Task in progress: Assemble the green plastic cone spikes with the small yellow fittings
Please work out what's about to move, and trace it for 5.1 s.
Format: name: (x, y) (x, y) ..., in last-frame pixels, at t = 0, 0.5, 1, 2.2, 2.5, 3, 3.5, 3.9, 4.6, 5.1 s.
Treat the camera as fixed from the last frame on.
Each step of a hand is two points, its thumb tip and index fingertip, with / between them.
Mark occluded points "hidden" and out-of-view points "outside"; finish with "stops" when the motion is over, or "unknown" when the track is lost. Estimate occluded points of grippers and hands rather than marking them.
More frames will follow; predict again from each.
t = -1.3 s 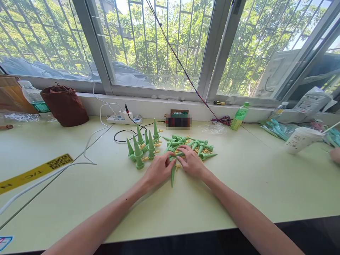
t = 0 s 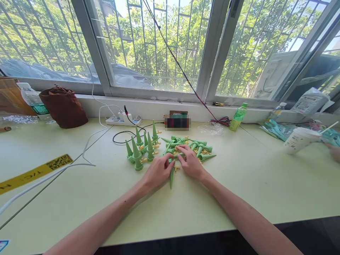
green plastic cone spike: (172, 174) (172, 173) (172, 173) (169, 162) stops
left hand: (174, 161)/(175, 160) (174, 161)/(175, 161) (176, 164)/(176, 160) (172, 160)/(170, 150) stops
right hand: (178, 155)/(174, 148) (179, 153)/(179, 153) (179, 155)/(180, 155) (182, 151)/(179, 151) (182, 151)/(180, 152) (182, 151)/(179, 153) (181, 152)/(179, 155) (179, 153)/(178, 158) (177, 156)/(176, 155) (178, 154)/(179, 162)

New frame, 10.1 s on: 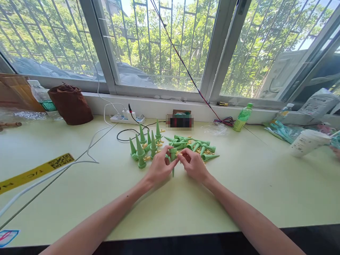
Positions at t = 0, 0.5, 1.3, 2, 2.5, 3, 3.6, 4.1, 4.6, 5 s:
right hand: (178, 155)/(180, 159) (180, 153)/(183, 163) (180, 154)/(180, 157) (181, 152)/(184, 162) (180, 154)/(181, 160) (180, 154)/(181, 161) (180, 155)/(181, 161) (181, 154)/(184, 162) (181, 154)/(186, 162) (180, 153)/(187, 163)

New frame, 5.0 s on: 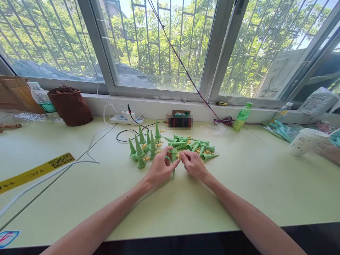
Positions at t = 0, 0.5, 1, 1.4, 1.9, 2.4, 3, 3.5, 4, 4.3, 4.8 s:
green plastic cone spike: (174, 161) (175, 160) (175, 157) (177, 161) (180, 161) (175, 146) (160, 144) (160, 147) (159, 143) stops
left hand: (180, 160)/(175, 151) (176, 155)/(177, 147) (180, 160)/(180, 160) (179, 164)/(176, 171) (181, 165)/(178, 165) (184, 175)/(177, 182) (184, 175)/(176, 181) (183, 175)/(176, 181) (183, 172)/(176, 179) (178, 163)/(174, 170) (176, 165)/(174, 172)
right hand: (180, 153)/(186, 162) (182, 150)/(185, 162) (183, 149)/(189, 163) (176, 158)/(179, 158) (182, 152)/(189, 160) (177, 137)/(179, 143) (162, 136)/(165, 141) (160, 140)/(163, 146) (171, 143)/(171, 147) (182, 149)/(179, 147) (176, 154)/(172, 148)

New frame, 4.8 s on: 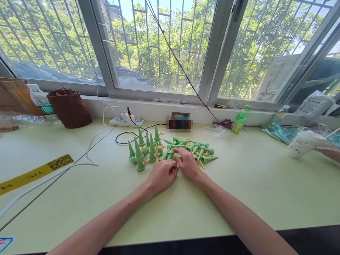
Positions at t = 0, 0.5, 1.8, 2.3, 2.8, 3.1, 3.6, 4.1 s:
green plastic cone spike: hidden (177, 158) (177, 161) (167, 152) (168, 156) stops
left hand: (176, 168)/(173, 175) (177, 168)/(174, 175) (176, 162)/(181, 159) (173, 154)/(165, 162) (170, 158)/(163, 165) (172, 158)/(166, 166) (173, 159)/(169, 165) (174, 158)/(169, 164)
right hand: (176, 156)/(171, 150) (176, 156)/(174, 153) (182, 148)/(182, 150) (180, 152)/(178, 154) (175, 159)/(171, 156) (176, 158)/(173, 154) stops

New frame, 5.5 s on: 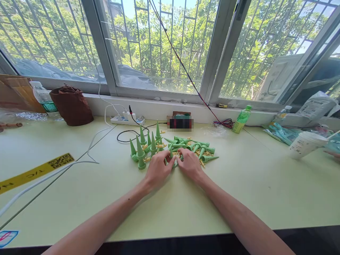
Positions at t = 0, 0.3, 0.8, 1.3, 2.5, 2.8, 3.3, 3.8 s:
left hand: (175, 157)/(170, 163) (175, 157)/(170, 163) (175, 157)/(170, 164) (175, 157)/(170, 164) (174, 152)/(172, 157) stops
right hand: (178, 157)/(177, 153) (179, 154)/(177, 154) (179, 153)/(177, 157) (179, 151)/(178, 157) (181, 147)/(180, 153) (182, 147)/(180, 152) (182, 147)/(180, 153) (180, 149)/(180, 155)

